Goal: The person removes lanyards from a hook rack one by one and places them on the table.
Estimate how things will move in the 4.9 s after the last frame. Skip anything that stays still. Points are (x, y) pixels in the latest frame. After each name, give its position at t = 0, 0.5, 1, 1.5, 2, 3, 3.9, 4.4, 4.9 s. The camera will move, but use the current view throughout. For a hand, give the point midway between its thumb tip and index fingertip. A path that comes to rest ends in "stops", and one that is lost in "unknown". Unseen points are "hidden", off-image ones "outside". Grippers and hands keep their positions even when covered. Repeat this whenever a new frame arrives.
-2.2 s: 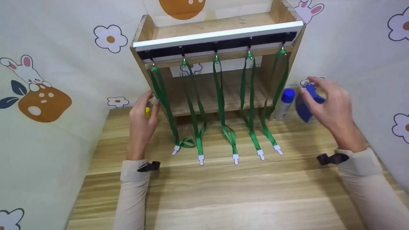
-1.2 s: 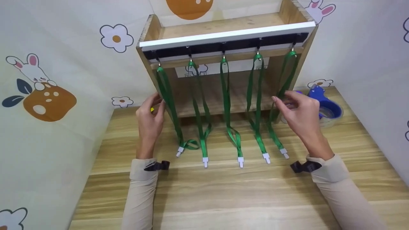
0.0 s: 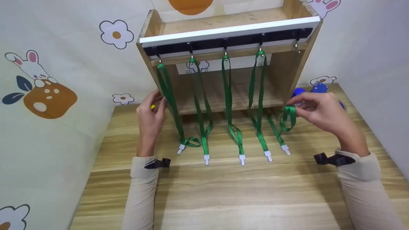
green lanyard with white clip: (285, 121) (286, 119) (287, 118) (292, 117) (292, 133) (309, 125) (300, 133) (299, 133) (287, 138)
right hand: (288, 110) (290, 106) (294, 103) (308, 94) (303, 114) (330, 102) (298, 127) (298, 134) (295, 120)

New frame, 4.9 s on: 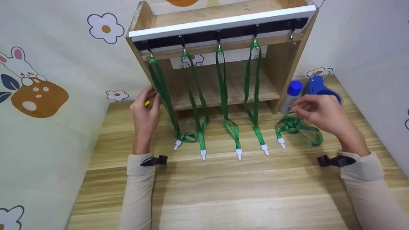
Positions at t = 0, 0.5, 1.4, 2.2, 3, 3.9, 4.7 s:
green lanyard with white clip: (253, 98) (253, 98) (246, 96) (248, 94) (258, 95) (255, 98) (269, 121)
right hand: (291, 113) (262, 91) (245, 90) (248, 90) (260, 100) (271, 95) (274, 119)

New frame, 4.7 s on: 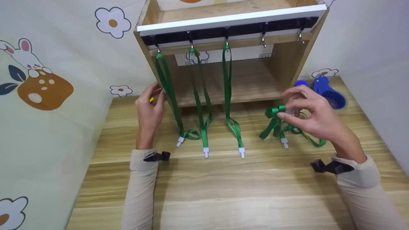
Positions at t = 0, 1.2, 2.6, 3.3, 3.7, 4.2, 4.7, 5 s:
green lanyard with white clip: (273, 120) (268, 135) (261, 130) (256, 131) stops
right hand: (278, 118) (268, 126) (253, 123) (278, 99) (297, 81) (297, 79) (254, 86) (232, 91)

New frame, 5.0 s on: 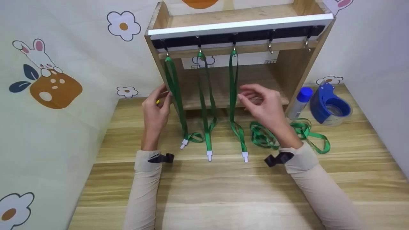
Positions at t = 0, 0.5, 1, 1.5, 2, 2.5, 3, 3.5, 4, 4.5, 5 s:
green lanyard with white clip: (233, 105) (234, 99) (237, 123) (237, 125) (236, 126) (233, 129) (234, 136) (230, 134) (225, 138) stops
right hand: (237, 95) (230, 94) (230, 102) (234, 110) (236, 108) (234, 134) (234, 158) (232, 156) (230, 128) (220, 103) (202, 98)

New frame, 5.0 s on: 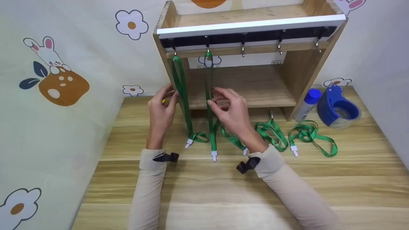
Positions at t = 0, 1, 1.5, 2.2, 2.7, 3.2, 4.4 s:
green lanyard with white clip: (210, 104) (210, 103) (210, 106) (206, 108) (207, 125) (212, 120) (211, 120)
right hand: (208, 98) (206, 100) (207, 107) (197, 108) (208, 121) (213, 113) (215, 111)

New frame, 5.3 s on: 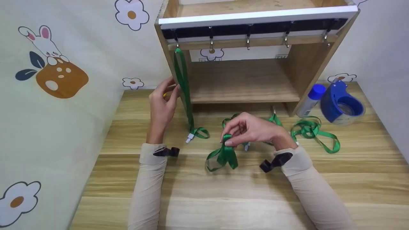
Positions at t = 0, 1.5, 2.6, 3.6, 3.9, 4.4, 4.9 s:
green lanyard with white clip: (224, 154) (214, 145) stops
green lanyard with white clip: (186, 93) (186, 93) (186, 93) (181, 90) (178, 89) (188, 94) (178, 91)
left hand: (176, 83) (176, 83) (175, 84) (174, 88) (165, 84) (190, 92) (174, 85)
right hand: (223, 144) (209, 129) (308, 81) stops

